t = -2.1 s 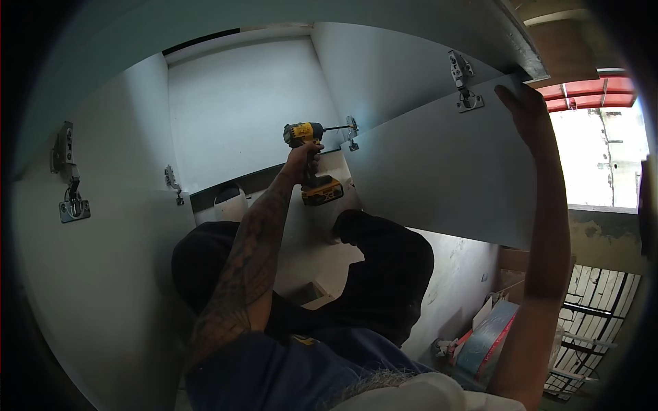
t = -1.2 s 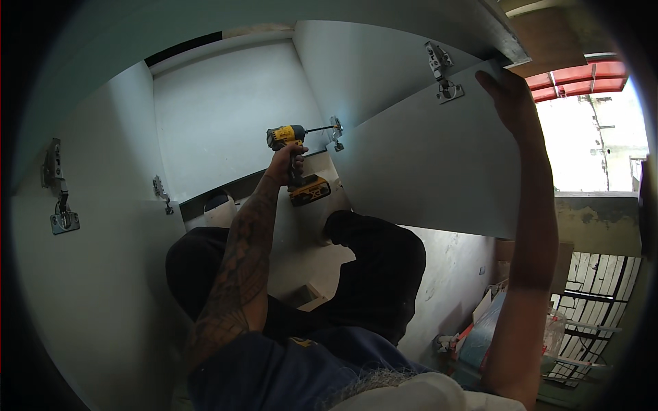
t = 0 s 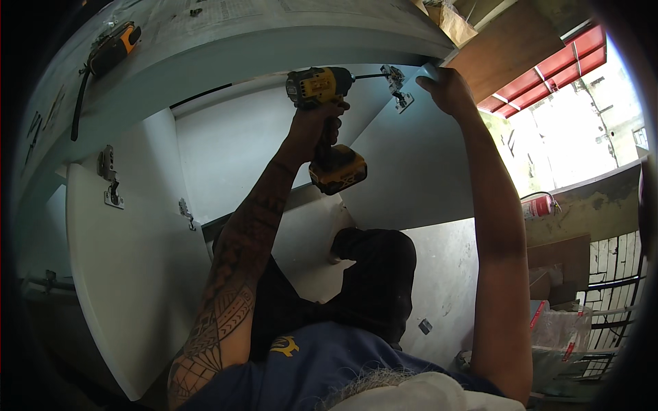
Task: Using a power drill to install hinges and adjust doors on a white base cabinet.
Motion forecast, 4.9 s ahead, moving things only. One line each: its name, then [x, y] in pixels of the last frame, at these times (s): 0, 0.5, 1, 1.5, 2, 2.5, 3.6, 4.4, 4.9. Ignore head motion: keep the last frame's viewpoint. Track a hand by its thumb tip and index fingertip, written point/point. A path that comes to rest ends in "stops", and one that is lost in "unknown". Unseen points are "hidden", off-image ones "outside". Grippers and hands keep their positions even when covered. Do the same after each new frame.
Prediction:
yellow and black cordless drill: [325, 120] [323, 119] [323, 118] [324, 118] [325, 118] [304, 125] [288, 125] [318, 135] [322, 128]
left hand: [341, 106]/[345, 106] [339, 105]/[341, 105] [342, 94]/[339, 102] [341, 94]/[339, 105] [341, 91]/[340, 103] [316, 92]/[321, 103] [302, 90]/[306, 102] [337, 108]/[338, 117] [342, 104]/[342, 116]
right hand: [419, 76]/[427, 61] [417, 76]/[426, 66] [417, 71]/[431, 74] [418, 71]/[430, 71] [420, 69]/[431, 70] outside [429, 100]/[429, 90] [405, 82]/[399, 81] [408, 79]/[402, 78]

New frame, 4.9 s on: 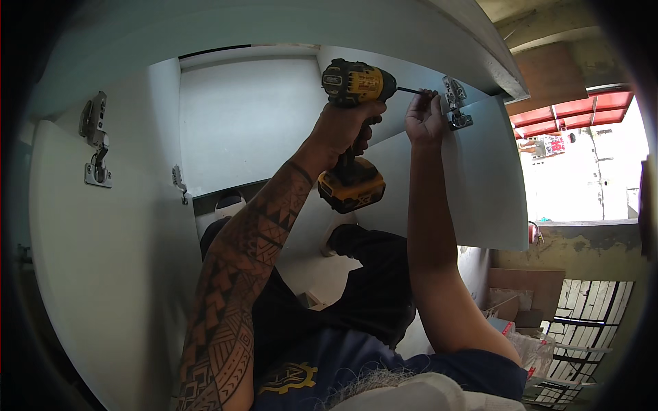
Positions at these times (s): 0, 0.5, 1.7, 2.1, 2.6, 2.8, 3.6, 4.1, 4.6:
yellow and black cordless drill: [354, 125] [359, 128] [362, 128] [367, 127] [347, 123] [327, 117] [301, 156] [314, 176] [317, 177]
small screw: hidden hidden hidden hidden hidden hidden [383, 143] [409, 147] [410, 148]
left hand: [384, 105]/[378, 117] [384, 108]/[383, 112] [385, 105]/[380, 119] [389, 103]/[387, 116] [373, 92]/[370, 107] [351, 81]/[352, 99] [328, 132]/[325, 143] [343, 155]/[340, 162] [341, 160]/[341, 162]
right hand: [441, 93]/[436, 91] [438, 90]/[431, 87] [543, 96]/[541, 83] outside outside outside [394, 146]/[390, 138] [407, 143]/[403, 139] [417, 147]/[412, 140]

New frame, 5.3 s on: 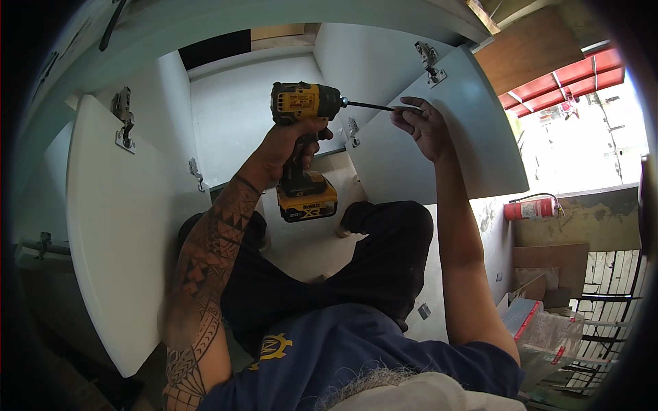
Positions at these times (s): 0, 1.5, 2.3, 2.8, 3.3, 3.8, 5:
yellow and black cordless drill: [304, 142] [312, 165] [316, 164] [319, 163] stops
small screw: [405, 110] [346, 128] [351, 129] stops
left hand: [323, 121]/[326, 132] [313, 145]/[320, 153] [319, 144]/[324, 152] [321, 144]/[325, 152] [321, 142]/[326, 150] [317, 140]/[324, 149] [324, 139]/[327, 148]
right hand: [407, 110]/[403, 98] outside outside [503, 4]/outside outside outside outside

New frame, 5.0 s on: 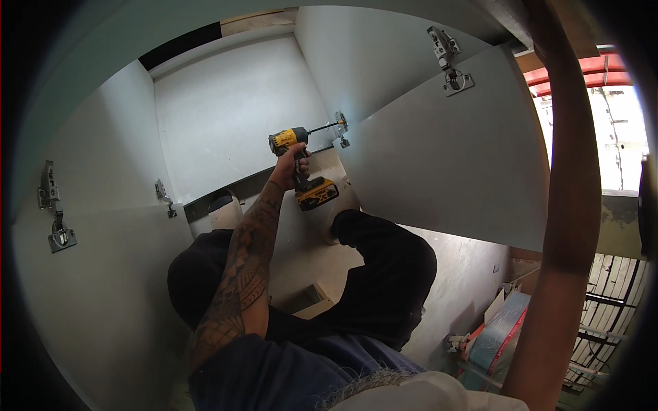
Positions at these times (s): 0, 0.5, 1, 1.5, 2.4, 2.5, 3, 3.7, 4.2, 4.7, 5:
yellow and black cordless drill: [299, 163] [302, 174] outside outside [201, 323] [204, 327] stops
white cabinet door: [444, 156] [444, 156] [450, 156] [434, 150] [415, 177] [405, 161] [360, 126] [341, 97] [325, 98] stops
white cabinet door: [101, 296] [101, 296] [101, 296] [101, 296] [101, 296] [101, 296] [138, 300] [155, 187] [151, 171] [152, 161] [154, 163]
right hand: outside outside [531, 178]/[540, 164] [508, 183]/[524, 160] [463, 228]/[516, 194] [427, 217]/[490, 173] [311, 191]/[408, 77] [310, 153]/[327, 92] [325, 221]/[325, 194] [313, 233]/[314, 207] [314, 233]/[314, 207]

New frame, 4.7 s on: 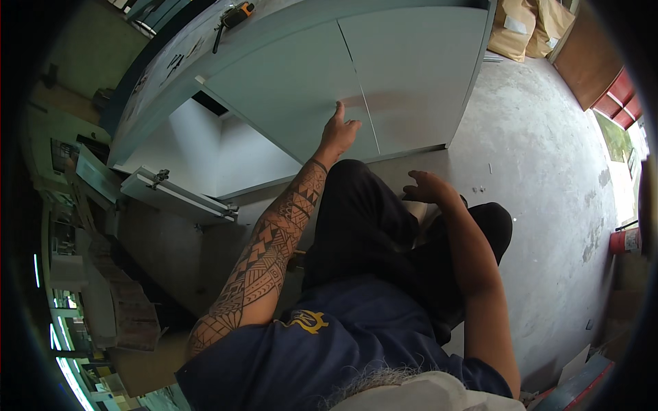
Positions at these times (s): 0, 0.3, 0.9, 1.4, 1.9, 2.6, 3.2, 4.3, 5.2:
white cabinet door: [413, 84] [413, 84] [413, 84] [413, 84] [413, 84] [416, 85] [428, 84] [492, 109] [497, 109]
white cabinet door: [298, 92] [299, 92] [322, 105] [321, 106] [333, 122] [246, 158] stops
left hand: [360, 120]/[338, 101] [351, 120]/[332, 103] [333, 67]/[313, 43] [332, 63]/[318, 29] [349, 60]/[332, 37] [218, 180]/[222, 172] [185, 188]/[180, 176] [231, 14]/outside [233, 16]/[232, 16]
right hand: [406, 188]/[411, 171] [406, 188]/[411, 172] [414, 191]/[419, 175] [418, 186]/[424, 169] [472, 105]/[471, 96] [358, 62]/[358, 19] [350, 48]/[355, 12] [559, 128]/[566, 116] [442, 166]/[445, 159]

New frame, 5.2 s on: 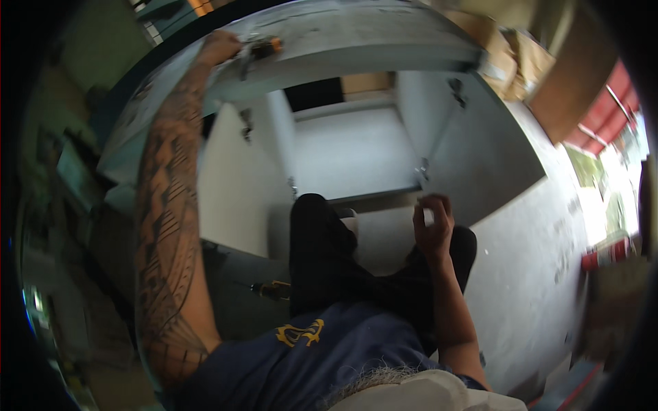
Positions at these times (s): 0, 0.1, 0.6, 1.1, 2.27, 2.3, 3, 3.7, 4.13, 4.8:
yellow and black cordless drill: [271, 291] [271, 291] [271, 291] [271, 291] [225, 273] [242, 256] [365, 181] [370, 186] [370, 192] [384, 193]
small screw: hidden hidden hidden hidden hidden hidden [417, 132] [423, 145] [406, 157] [416, 164]
left hand: [238, 45]/[237, 44] [216, 44]/[214, 45] [285, 186]/[293, 177] [272, 310]/[268, 307] [205, 277]/[216, 248] [230, 254]/[244, 229] [375, 169]/[374, 170] [374, 169]/[381, 177] [374, 175]/[379, 183] [389, 178]/[392, 186]
right hand: [422, 205]/[426, 199] [401, 209]/[403, 202] [298, 155]/[271, 163] [392, 220]/[386, 215] [389, 158]/[378, 158] [392, 152]/[382, 152] [423, 126]/[419, 128] [425, 136]/[420, 140] [403, 159]/[400, 164] [375, 224]/[391, 228]

